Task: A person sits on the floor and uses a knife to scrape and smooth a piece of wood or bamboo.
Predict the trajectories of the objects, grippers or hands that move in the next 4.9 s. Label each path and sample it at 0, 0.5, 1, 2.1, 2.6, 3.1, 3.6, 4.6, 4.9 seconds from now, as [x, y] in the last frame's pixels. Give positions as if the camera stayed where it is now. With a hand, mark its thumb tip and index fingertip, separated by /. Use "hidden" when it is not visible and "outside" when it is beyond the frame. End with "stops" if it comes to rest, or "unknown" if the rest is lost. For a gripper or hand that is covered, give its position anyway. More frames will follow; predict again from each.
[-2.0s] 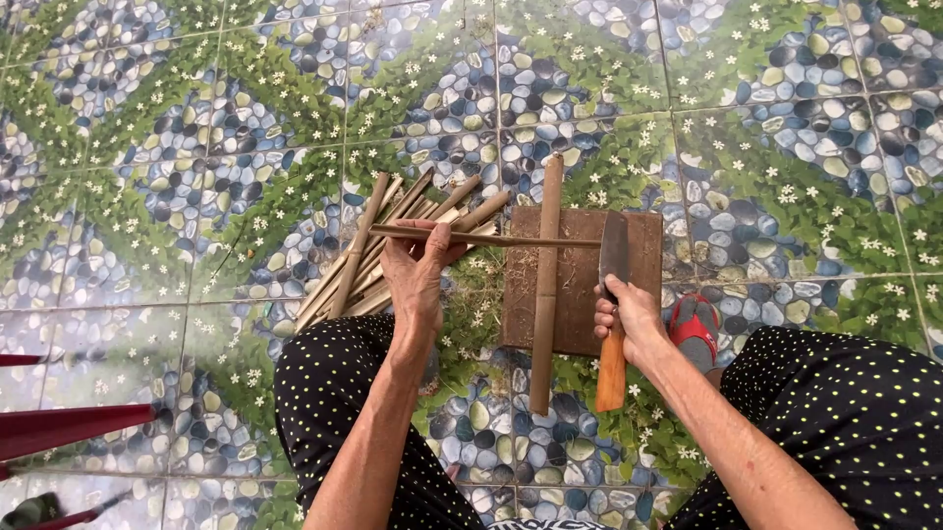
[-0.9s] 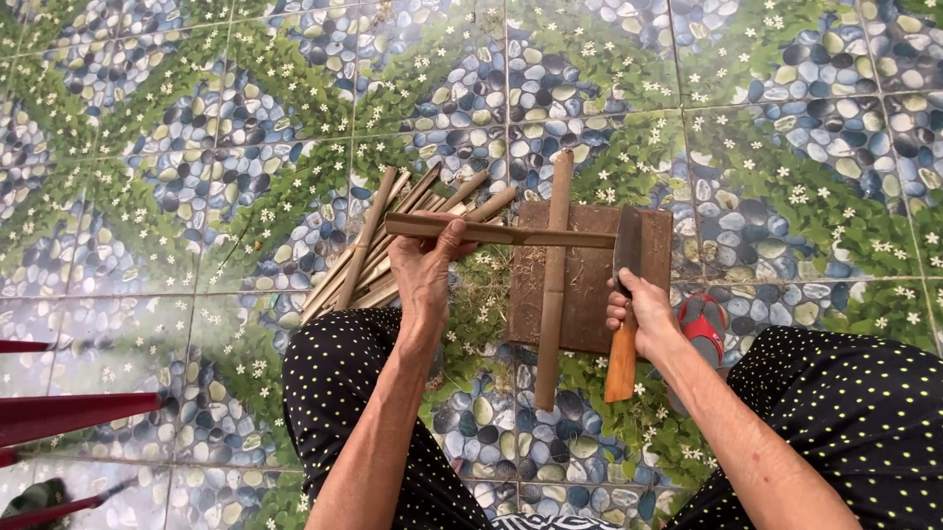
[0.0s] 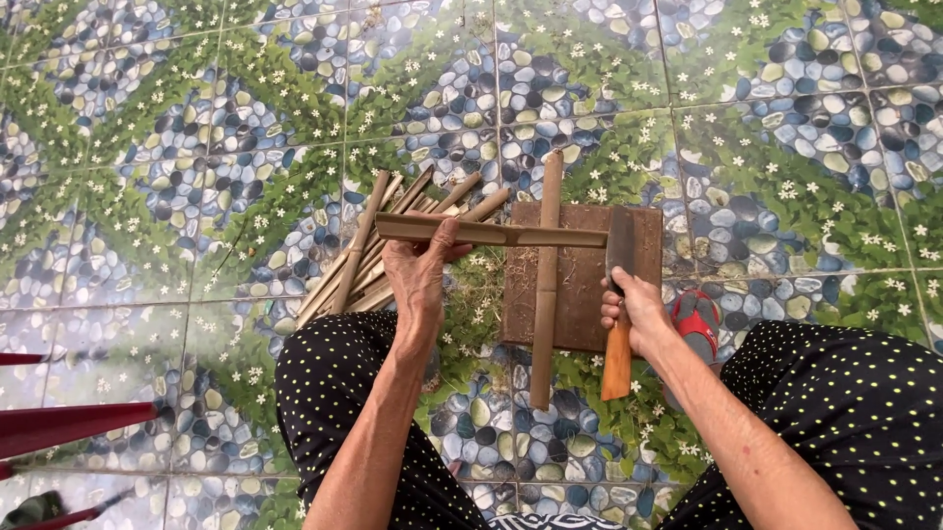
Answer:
knife with orange wooden handle: [617, 303] [594, 309] [579, 304] [556, 306] [567, 296] [548, 304] [597, 301] [588, 298] [611, 298]
right hand: [616, 269]/[605, 283] [585, 272]/[578, 288] [567, 269]/[562, 289] [541, 271]/[538, 296] [558, 260]/[549, 282] [533, 272]/[530, 299] [594, 265]/[588, 282] [580, 265]/[571, 278] [608, 272]/[611, 270]

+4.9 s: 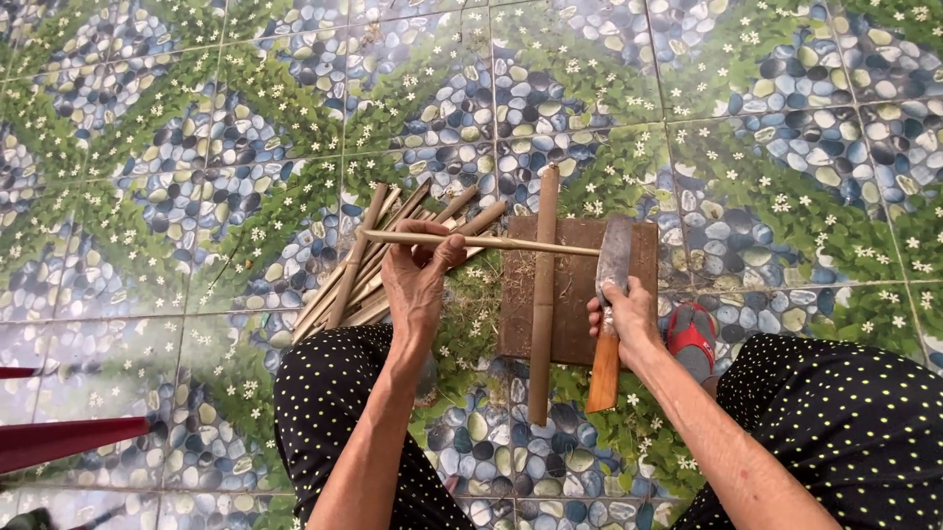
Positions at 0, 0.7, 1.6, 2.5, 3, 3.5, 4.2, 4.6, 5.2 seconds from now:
knife with orange wooden handle: [609, 312] [623, 316] [627, 295] [613, 289] [615, 313] [599, 321] [556, 331] [551, 326] [546, 324]
left hand: [464, 232]/[447, 234] [438, 213]/[430, 228] [470, 235]/[463, 236] [468, 233]/[460, 235] [458, 230]/[448, 227] [458, 234]/[447, 236] [461, 237]/[447, 239] stops
right hand: [606, 286]/[608, 284] [623, 287]/[625, 286] [616, 304]/[616, 287] [602, 292]/[597, 270] [614, 283]/[610, 280] [592, 282]/[582, 289] [538, 286]/[532, 296] stops

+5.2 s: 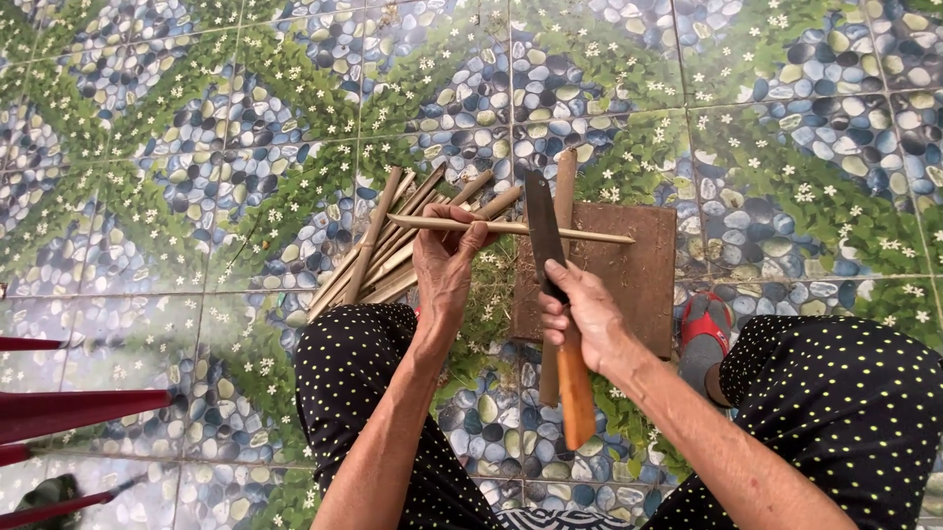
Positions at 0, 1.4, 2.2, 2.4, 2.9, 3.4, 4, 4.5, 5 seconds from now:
knife with orange wooden handle: [560, 306] [551, 303] [611, 261] [589, 295] [608, 272] [620, 271] [617, 288] [593, 266] [593, 269]
split bamboo strip: [510, 228] [509, 228] [511, 252] [518, 263] [585, 258] [591, 263] [517, 226] [515, 235] [522, 239]
left hand: [484, 216]/[470, 220] [483, 214]/[471, 219] [471, 204]/[456, 174] [470, 203]/[461, 172] [542, 254]/[558, 230] [582, 293]/[605, 236] [523, 218]/[528, 211] [527, 231]/[527, 222] [534, 234]/[530, 227]
right hand: [552, 263]/[545, 275] [539, 258]/[533, 270] [566, 259]/[576, 252] [545, 287]/[546, 281] [590, 228]/[592, 239] [608, 221]/[602, 228] [621, 253]/[602, 250] [596, 282]/[588, 265] [599, 289]/[593, 266]

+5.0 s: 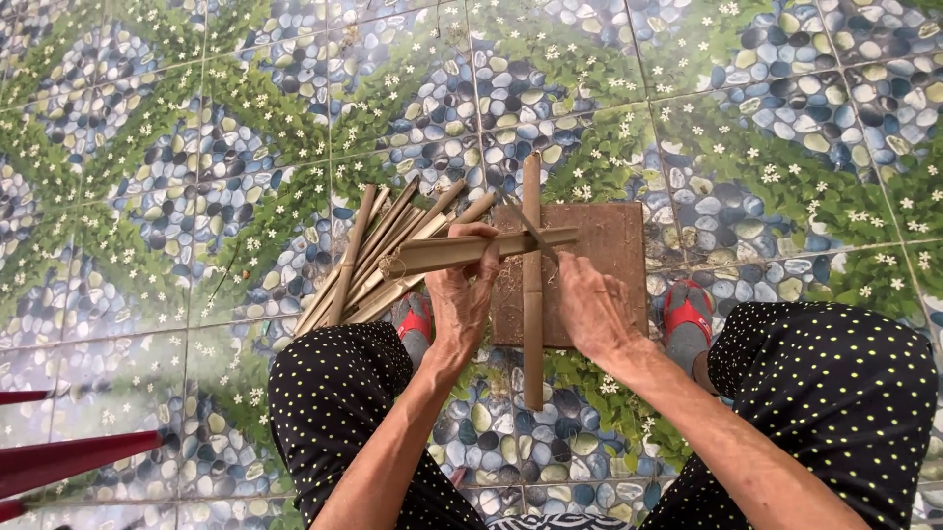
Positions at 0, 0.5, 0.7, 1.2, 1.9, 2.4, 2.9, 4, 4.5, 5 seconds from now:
knife with orange wooden handle: [564, 269] [576, 269] [582, 271] [605, 275] [590, 297] [565, 300] [567, 300] [585, 299] [568, 304] [578, 301]
left hand: [496, 241]/[492, 235] [494, 241]/[488, 237] [493, 242]/[491, 236] [491, 240]/[488, 234] [487, 247]/[486, 237] [487, 246]/[486, 237] [486, 249]/[486, 241] [492, 251]/[490, 244] [497, 254]/[497, 247] [501, 259]/[502, 252]
right hand: [572, 288]/[565, 266] [578, 297]/[578, 270] [581, 294]/[585, 280] [601, 299]/[604, 299] [575, 255]/[578, 271] [544, 257]/[550, 271] [548, 259]/[556, 273] [566, 260]/[577, 276] [549, 259]/[557, 278] [560, 257]/[567, 277]

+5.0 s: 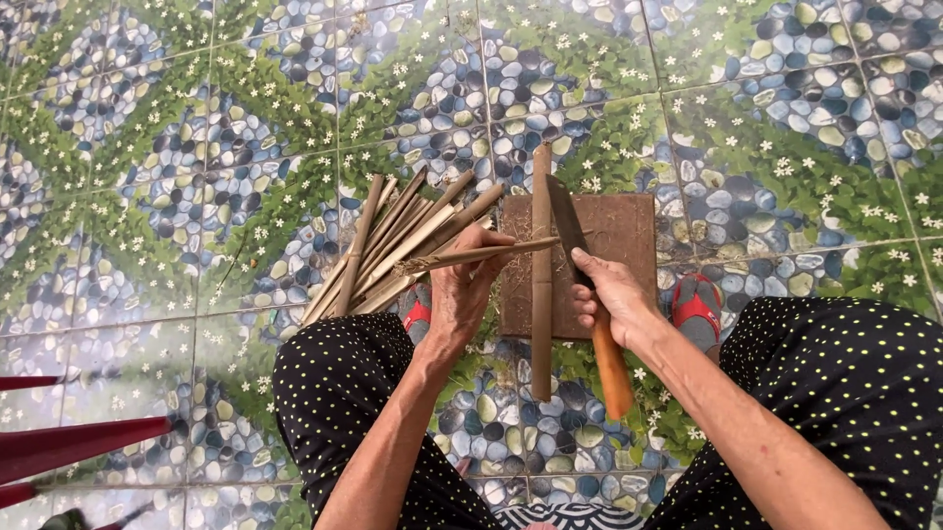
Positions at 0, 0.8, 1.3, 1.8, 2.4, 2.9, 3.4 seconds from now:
knife with orange wooden handle: [588, 294] [590, 300] [599, 304] [595, 299] [596, 298] [582, 292] [606, 269]
split bamboo strip: [494, 250] [495, 256] [497, 255] [495, 255] [477, 239] [466, 232] [466, 230]
left hand: [512, 251]/[513, 244] [511, 256]/[516, 253] [514, 254]/[520, 252] [514, 254]/[518, 252] [492, 238]/[495, 229] [480, 226]/[484, 220] [466, 222]/[468, 216]
right hand: [571, 250]/[578, 270] [563, 258]/[570, 275] [572, 258]/[581, 277] [573, 255]/[585, 273] [576, 255]/[582, 274] [566, 256]/[570, 269] [593, 287]/[598, 243]

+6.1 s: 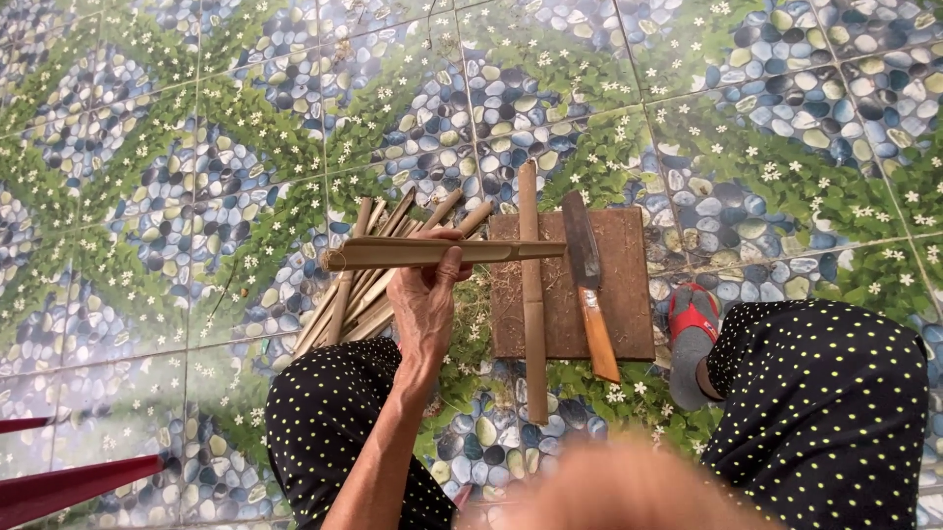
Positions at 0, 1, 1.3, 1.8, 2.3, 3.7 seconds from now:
knife with orange wooden handle: [588, 287] [602, 286] [582, 302] [574, 299] [563, 304] [563, 295]
split bamboo strip: [449, 253] [457, 246] [460, 244] [451, 249] [465, 249] [564, 348]
left hand: [456, 248]/[459, 236] [455, 236]/[457, 227] [470, 232]/[470, 218] [472, 246]/[459, 235] [474, 244]/[465, 237] [488, 256]/[481, 229]
right hand: outside/[496, 484] [594, 265]/[593, 264] [574, 277]/[573, 279] [555, 262]/[559, 268] [538, 263]/[547, 272] [523, 289]/[530, 275]

